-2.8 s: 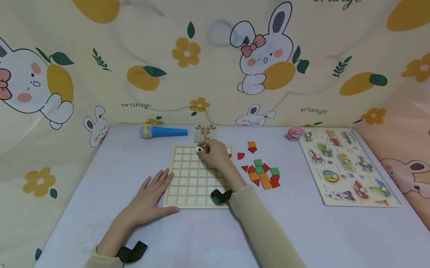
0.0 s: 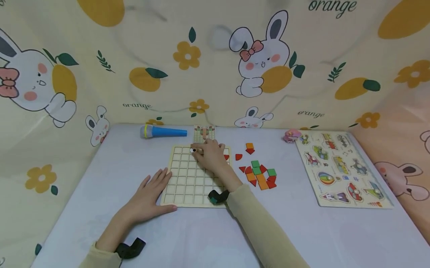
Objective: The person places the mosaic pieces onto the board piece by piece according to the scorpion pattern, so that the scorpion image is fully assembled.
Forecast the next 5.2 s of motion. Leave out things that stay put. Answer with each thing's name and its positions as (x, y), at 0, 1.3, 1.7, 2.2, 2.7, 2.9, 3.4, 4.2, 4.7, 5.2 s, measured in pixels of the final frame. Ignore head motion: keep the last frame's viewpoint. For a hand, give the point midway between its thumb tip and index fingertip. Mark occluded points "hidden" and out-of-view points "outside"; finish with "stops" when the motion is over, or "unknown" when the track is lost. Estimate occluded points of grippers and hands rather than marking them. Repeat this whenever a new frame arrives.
red quarter-circle piece: (250, 150) (250, 150) (250, 150) (251, 150) (251, 150) (252, 150) (252, 150) (226, 151) (196, 156) (194, 157)
right hand: (196, 148) (266, 159) (263, 158) (256, 151) (256, 152) (256, 153) (256, 152) (230, 153) (199, 157) (197, 157)

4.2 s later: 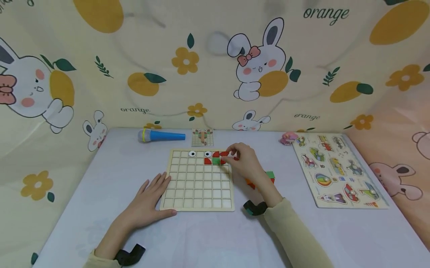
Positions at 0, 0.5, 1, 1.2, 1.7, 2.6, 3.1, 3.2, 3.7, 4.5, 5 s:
red quarter-circle piece: (224, 154) (195, 160) (193, 160) stops
right hand: (228, 156) (198, 161) (196, 160) (195, 160) (195, 159) (200, 155) (240, 153) (241, 157) (240, 161) (242, 156) (240, 155)

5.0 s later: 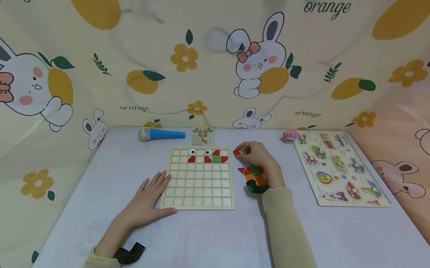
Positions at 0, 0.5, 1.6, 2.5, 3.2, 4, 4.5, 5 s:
red quarter-circle piece: (236, 153) (234, 150) (186, 151) (184, 152) stops
right hand: (240, 154) (235, 152) (187, 151) (186, 152) (188, 155) (236, 152) (264, 164) (265, 168)

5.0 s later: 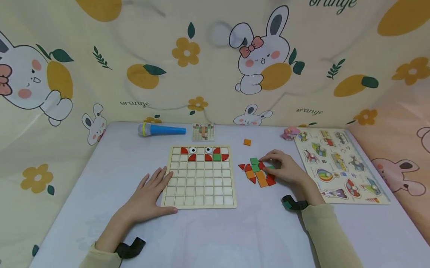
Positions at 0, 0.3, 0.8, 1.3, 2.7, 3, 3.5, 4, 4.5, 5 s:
red quarter-circle piece: (261, 165) (261, 162) (262, 158) (264, 153) (176, 159) (177, 163) (177, 162) (175, 163) (174, 159) (174, 157)
right hand: (266, 165) (266, 162) (267, 157) (268, 155) (181, 159) (183, 163) (183, 163) (181, 164) (180, 159) (180, 156)

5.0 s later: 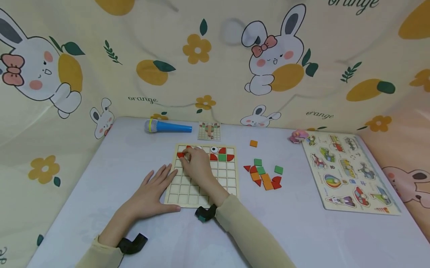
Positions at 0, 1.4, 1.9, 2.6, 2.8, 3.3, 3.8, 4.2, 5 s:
green square piece: (279, 170) (279, 170) (279, 170) (279, 170) (279, 170) (279, 170) (280, 169) (280, 166) (282, 160)
right hand: (185, 155) (186, 155) (186, 155) (217, 129) (241, 135) (275, 160) (281, 168) (285, 167) (287, 161)

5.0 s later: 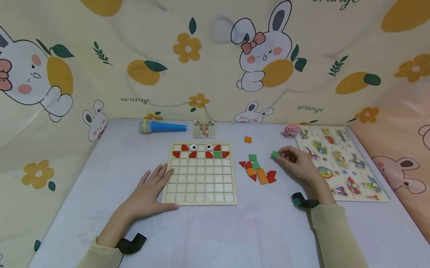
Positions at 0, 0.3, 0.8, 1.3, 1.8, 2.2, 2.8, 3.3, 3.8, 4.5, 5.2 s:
green square piece: (275, 155) (272, 155) (224, 158) (187, 161) (188, 167) (190, 164) (186, 155) stops
right hand: (281, 156) (276, 156) (229, 160) (192, 163) (193, 168) (194, 166) (192, 157) (189, 156) (189, 155) (193, 149) (263, 158)

